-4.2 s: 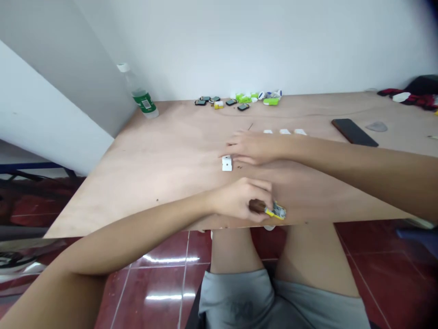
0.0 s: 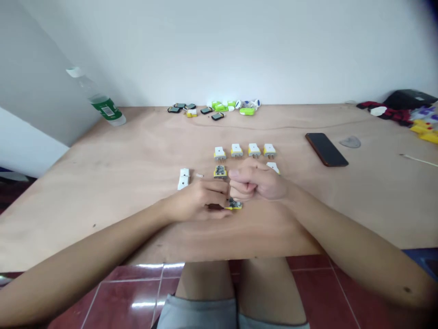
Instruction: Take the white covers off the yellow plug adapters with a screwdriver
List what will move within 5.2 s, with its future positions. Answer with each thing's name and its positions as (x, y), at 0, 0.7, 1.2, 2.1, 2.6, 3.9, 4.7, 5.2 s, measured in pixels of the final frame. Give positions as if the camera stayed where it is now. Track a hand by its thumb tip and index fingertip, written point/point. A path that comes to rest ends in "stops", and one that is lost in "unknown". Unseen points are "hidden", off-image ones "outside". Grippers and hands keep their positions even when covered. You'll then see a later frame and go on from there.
red and purple screwdriver: hidden (240, 188) (241, 183) (242, 175) (244, 175) (251, 183) (273, 172) (261, 184)
right hand: (227, 172)/(257, 186) (233, 154)/(233, 181) (228, 178)/(256, 198) (228, 149)/(220, 164) (237, 143)/(248, 174) (247, 189)/(245, 200) (254, 180)/(258, 178) (268, 158)/(262, 177)

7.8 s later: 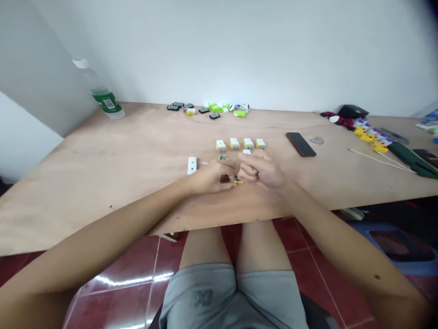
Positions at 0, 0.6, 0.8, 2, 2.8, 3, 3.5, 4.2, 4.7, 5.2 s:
red and purple screwdriver: hidden (250, 174) (245, 168) (259, 173) (261, 170) (263, 170) (261, 174) (248, 182) stops
right hand: (237, 153)/(260, 171) (250, 138)/(247, 158) (243, 145)/(238, 162) (259, 177)/(255, 177) (258, 173)/(252, 171) (261, 173)/(256, 171) (255, 174)/(251, 178) (242, 186)/(239, 189) stops

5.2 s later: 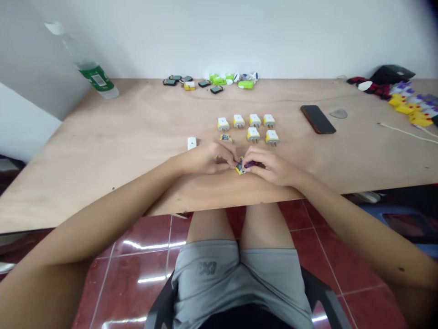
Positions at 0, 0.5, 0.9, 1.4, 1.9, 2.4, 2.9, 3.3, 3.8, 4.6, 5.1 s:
red and purple screwdriver: (252, 164) (254, 139) (222, 125) (218, 137) (218, 145) (218, 151) (220, 151) (220, 150) (221, 146) (243, 159) (247, 156)
yellow plug adapter without cover: (240, 167) (237, 164) (237, 164) (237, 164) (237, 164) (237, 164) (237, 164) (237, 164) (237, 164) (239, 160) (242, 156)
small white plastic insert: hidden (242, 146) (209, 131) (208, 139) (207, 146) (207, 149) (208, 150) (207, 150) (206, 148) (204, 144) hidden
left hand: (237, 168)/(239, 173) (233, 158)/(233, 149) (214, 132)/(209, 134) (209, 146)/(208, 149) (212, 151)/(204, 157) (211, 154)/(207, 156) (210, 154)/(208, 156) (209, 156)/(209, 154) (208, 148)/(208, 150) (205, 143)/(205, 144) (205, 151)/(204, 149)
right hand: (244, 169)/(243, 171) (242, 145)/(243, 148) (211, 133)/(209, 134) (210, 143)/(208, 145) (212, 149)/(213, 152) (216, 151)/(212, 157) (215, 153)/(213, 157) (216, 151)/(213, 156) (213, 146)/(212, 149) (236, 163)/(233, 162) (246, 156)/(239, 160)

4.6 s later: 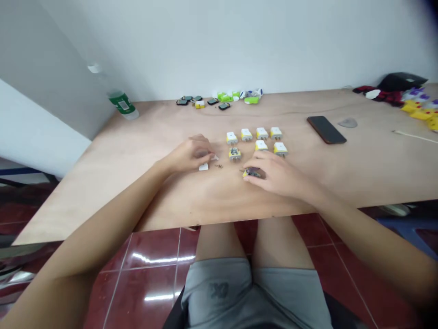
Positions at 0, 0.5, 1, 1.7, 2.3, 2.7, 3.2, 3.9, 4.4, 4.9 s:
red and purple screwdriver: (253, 171) (256, 168) (252, 159) (278, 158) (254, 191) (264, 112) (251, 134) (245, 148) (245, 151) (246, 155)
yellow plug adapter without cover: (249, 173) (252, 168) (249, 158) (248, 152) stops
yellow plug adapter with white cover: (261, 146) (261, 146) (263, 150) (267, 155) (239, 178) (240, 177) (234, 175) (233, 176) stops
left hand: (215, 156)/(215, 157) (216, 164)/(215, 162) (217, 172)/(216, 162) (216, 167)/(220, 162) (219, 166)/(219, 166) (234, 182)/(240, 178) (233, 185)/(233, 184) (228, 184)/(232, 183) (231, 186)/(226, 181) (237, 187)/(232, 173)
right hand: (246, 175)/(243, 174) (256, 169)/(249, 172) (257, 158)/(241, 160) (276, 159)/(268, 161) (245, 183)/(246, 192) (278, 73)/(262, 115) (249, 109)/(262, 135) (233, 132)/(256, 154) (222, 147)/(253, 160) (235, 138)/(255, 159)

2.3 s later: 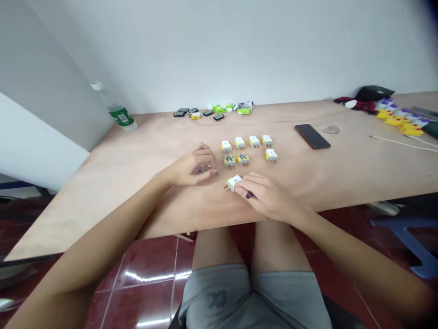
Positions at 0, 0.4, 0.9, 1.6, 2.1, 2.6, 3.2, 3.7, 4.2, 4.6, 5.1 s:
red and purple screwdriver: (249, 195) (253, 123) (243, 143) (238, 155) (239, 158) (239, 162) (246, 170) (241, 174) (237, 178) (236, 179) (234, 180)
left hand: (216, 172)/(215, 173) (230, 188)/(235, 183) (229, 191)/(229, 189) (224, 190)/(228, 188) (227, 191)/(222, 187) (233, 192)/(228, 179) (235, 193)/(237, 177) (235, 192)/(239, 177) (234, 192)/(236, 178) (235, 194)/(234, 183) (235, 194)/(234, 182)
right hand: (240, 188)/(242, 196) (263, 91)/(252, 126) (241, 121)/(253, 143) (227, 141)/(248, 160) (217, 155)/(246, 166) (228, 146)/(248, 165) (237, 163)/(253, 170) unknown

